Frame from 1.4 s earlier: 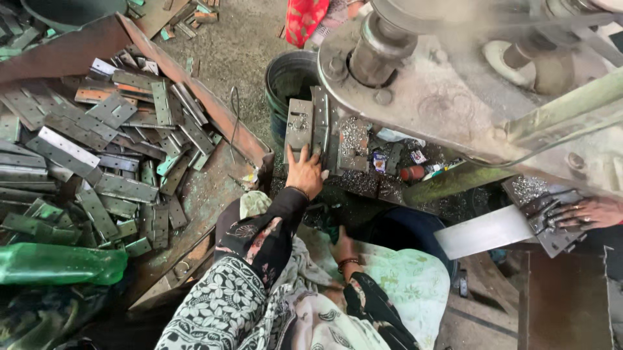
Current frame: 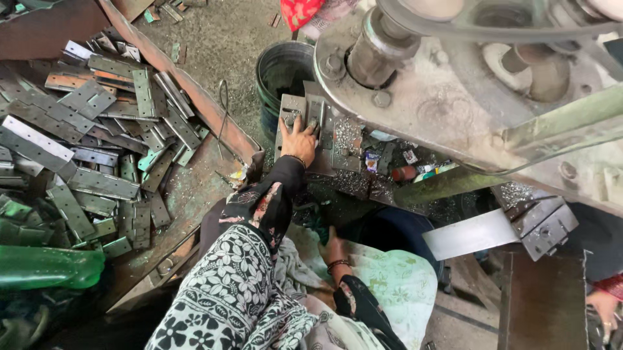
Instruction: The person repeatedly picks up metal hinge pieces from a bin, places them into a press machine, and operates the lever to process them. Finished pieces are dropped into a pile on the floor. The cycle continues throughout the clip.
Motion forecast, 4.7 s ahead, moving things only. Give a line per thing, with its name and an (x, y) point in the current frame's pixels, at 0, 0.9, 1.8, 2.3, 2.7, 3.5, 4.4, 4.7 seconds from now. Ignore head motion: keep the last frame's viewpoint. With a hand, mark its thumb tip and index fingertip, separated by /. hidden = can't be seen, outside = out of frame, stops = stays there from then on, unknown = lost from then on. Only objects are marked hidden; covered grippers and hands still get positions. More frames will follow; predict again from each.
steel hinge: hidden hidden (331, 200) (319, 160) (313, 144) (315, 143) (319, 122) (319, 120)
left hand: (313, 138)/(313, 135) (314, 127)/(311, 123) (307, 169)/(311, 157) (315, 164)/(306, 142) (316, 173)/(308, 164) (317, 167)/(307, 160) (320, 143)/(316, 139) (318, 143)/(313, 139)
right hand: (319, 237)/(333, 217) (322, 240)/(333, 220) (329, 200)/(342, 186) (338, 187)/(338, 166) (317, 224)/(335, 200) (315, 241)/(329, 228) (324, 238)/(335, 223) (321, 238)/(336, 220)

